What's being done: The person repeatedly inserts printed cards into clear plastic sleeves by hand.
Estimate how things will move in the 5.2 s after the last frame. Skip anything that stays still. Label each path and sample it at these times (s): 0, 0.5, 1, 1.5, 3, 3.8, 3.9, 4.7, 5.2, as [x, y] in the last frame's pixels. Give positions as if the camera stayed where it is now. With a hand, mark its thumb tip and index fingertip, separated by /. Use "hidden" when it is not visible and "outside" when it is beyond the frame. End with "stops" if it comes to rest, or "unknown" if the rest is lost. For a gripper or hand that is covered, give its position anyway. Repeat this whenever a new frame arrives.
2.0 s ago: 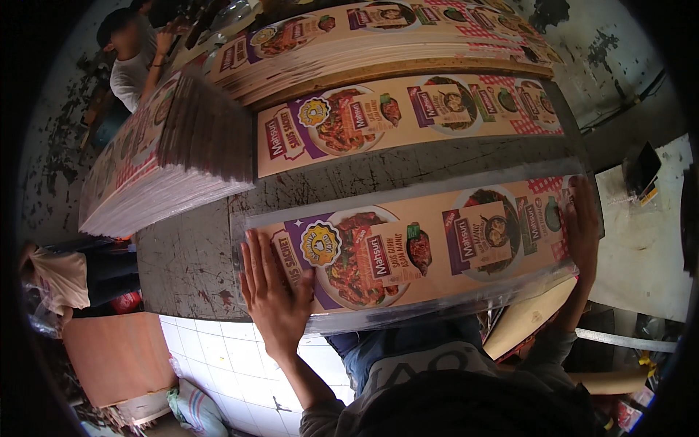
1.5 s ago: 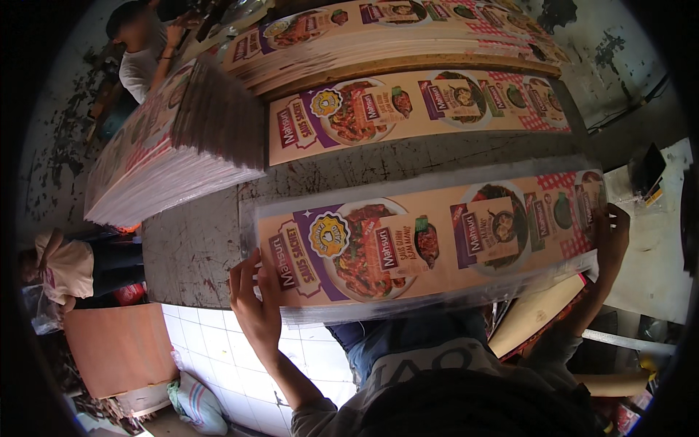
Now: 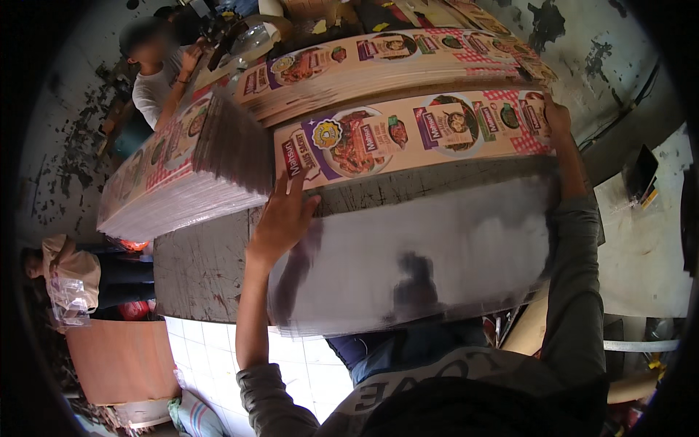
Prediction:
printed card in clear sleeve: [415, 133] [424, 113] [423, 117] [422, 112] [432, 139] [424, 137] [426, 137] [421, 133] [421, 133]
thin stack of sleeved cards: [415, 138] [424, 113] [422, 116] [422, 112] [432, 139] [425, 140] [428, 140] [422, 138] [422, 138]
left hand: [314, 198]/[300, 167] [265, 140]/[236, 118] [258, 135]/[245, 126] [260, 140]/[244, 129] [305, 159]/[279, 138] [336, 195]/[331, 164] [336, 195]/[331, 166] [438, 325]/[425, 274] [440, 326]/[426, 281]
right hand: [543, 89]/[550, 111] [606, 97]/[590, 106] [588, 92]/[580, 89] [577, 104]/[575, 92] [559, 118]/[555, 115] [544, 111]/[548, 114] [545, 111]/[549, 116] [454, 69]/[450, 45] [460, 69]/[451, 58]

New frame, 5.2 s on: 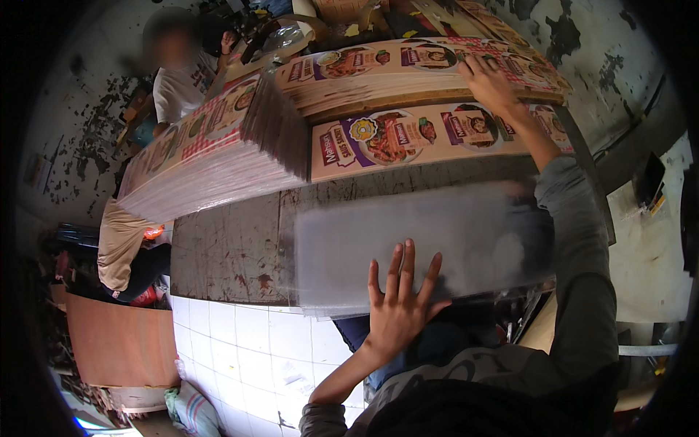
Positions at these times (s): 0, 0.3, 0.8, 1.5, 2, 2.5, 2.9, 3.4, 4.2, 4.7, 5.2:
printed sauce advertising card: [399, 57] [418, 81] [489, 187] [485, 181] [504, 125] [215, 156] [266, 161] [441, 180] stops
clear plastic sleeve: [431, 243] [431, 243] [431, 243] [436, 257] [449, 244] [442, 250] [441, 258] [437, 262] stops
left hand: [450, 304]/[438, 258] [451, 303]/[437, 257] [347, 240]/[327, 205] [328, 245]/[331, 234] [330, 251]/[325, 249] [338, 253]/[317, 251] [332, 248]/[313, 242] [320, 233]/[303, 228] [305, 231]/[292, 215] [297, 228]/[289, 214] [293, 225]/[288, 217]
right hand: [473, 74]/[465, 64] [549, 106]/[541, 93] [557, 238]/[565, 203] [549, 217]/[556, 158] [583, 148]/[598, 132] [290, 134]/[313, 99] [326, 147]/[349, 119] [536, 177]/[541, 158] [538, 181]/[546, 161] [537, 180]/[542, 159] [536, 179]/[535, 155]

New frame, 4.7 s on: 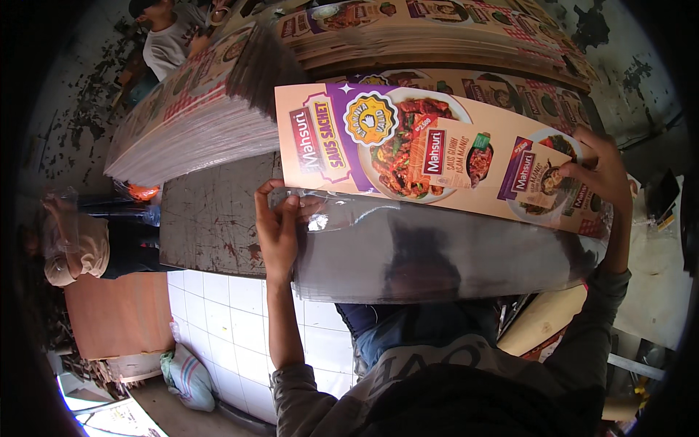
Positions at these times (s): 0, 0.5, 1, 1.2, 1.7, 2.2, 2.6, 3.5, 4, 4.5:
right hand: [562, 173]/[569, 151] [560, 172]/[562, 145] [563, 172]/[573, 152] [563, 170]/[572, 153] [504, 149]/[519, 131] [520, 138]/[536, 120] [518, 142]/[534, 124] [520, 141]/[538, 126] [515, 143]/[527, 129] [515, 138]/[524, 124]

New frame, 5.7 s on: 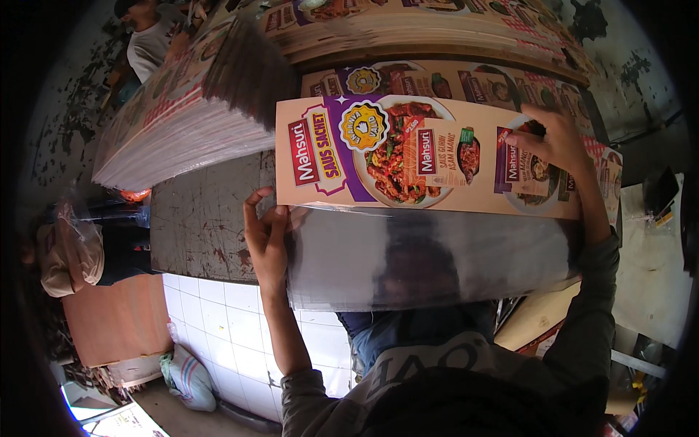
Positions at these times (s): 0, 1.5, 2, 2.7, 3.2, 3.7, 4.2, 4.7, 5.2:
printed sauce advertising card: [457, 155] [458, 160] [454, 195] [458, 205] [460, 206] [463, 231] [461, 234] [457, 222] [457, 230]
clear plastic sleeve: [431, 255] [436, 256] [446, 259] [453, 250] [458, 239] [463, 228] [462, 230] [457, 220] [457, 227]
left hand: [279, 205]/[269, 189] [277, 206]/[269, 193] [276, 204]/[267, 192] [275, 199]/[271, 184] [344, 224]/[325, 172] [337, 227]/[314, 184] [315, 214]/[304, 197] [312, 195]/[299, 188] [311, 187]/[301, 186]
right hand: [510, 138]/[522, 123] [515, 142]/[538, 126] [500, 168]/[517, 148] [522, 205]/[523, 156] [545, 224]/[565, 159] [548, 220]/[574, 174] [578, 203]/[589, 185] [580, 180]/[588, 174] [581, 172]/[589, 172]

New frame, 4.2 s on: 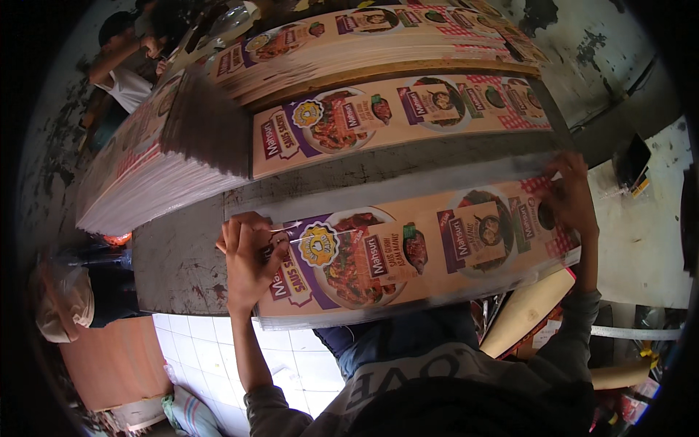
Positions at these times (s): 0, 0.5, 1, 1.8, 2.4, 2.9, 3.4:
left hand: [277, 246]/[265, 232] [272, 229]/[259, 223] [269, 221]/[260, 221] [261, 219]/[254, 217] [245, 296]/[245, 286] [243, 292]/[247, 292] [241, 310]/[234, 290]
right hand: [540, 193]/[550, 173] [541, 170]/[548, 162] [540, 162]/[549, 160] [555, 161]/[562, 160] [501, 254]/[506, 243] [406, 310]/[405, 296] [351, 359]/[337, 339]

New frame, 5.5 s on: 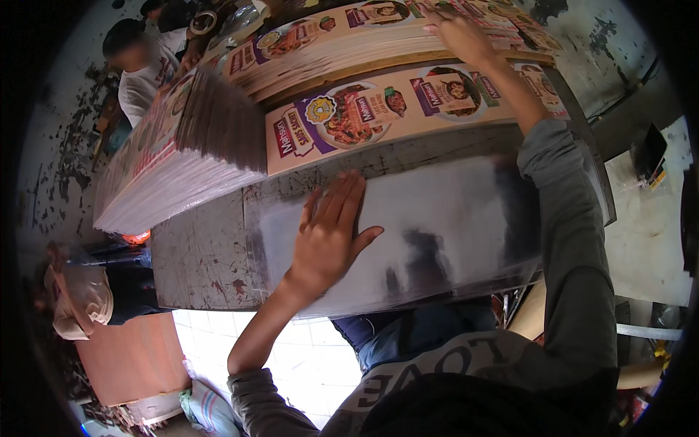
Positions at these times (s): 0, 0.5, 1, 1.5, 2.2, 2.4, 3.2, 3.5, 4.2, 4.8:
printed sauce advertising card: [349, 19] [350, 20] [358, 20] [352, 17] [201, 108] [241, 182] [442, 163] [436, 164] [432, 154] [432, 149]
clear plastic sleeve: [415, 235] [417, 234] [412, 234] [414, 233] [424, 240] [429, 254] [430, 265] [430, 263] [426, 256] [427, 252]
left hand: [379, 232]/[360, 182] [352, 228]/[359, 214] [376, 250]/[371, 249] [372, 247]/[375, 248] [358, 253]/[366, 254] [346, 243]/[354, 239] [280, 240]/[264, 229] [267, 227]/[255, 210] [266, 226]/[265, 211] [266, 226]/[277, 220]
right hand: [428, 33]/[425, 12] [432, 36]/[426, 19] [411, 28]/outside [439, 16]/outside [324, 87]/[351, 35] [332, 171]/[369, 115] [548, 156]/[548, 132] [538, 147]/[553, 130] [537, 133]/[549, 116] [543, 127]/[553, 109]

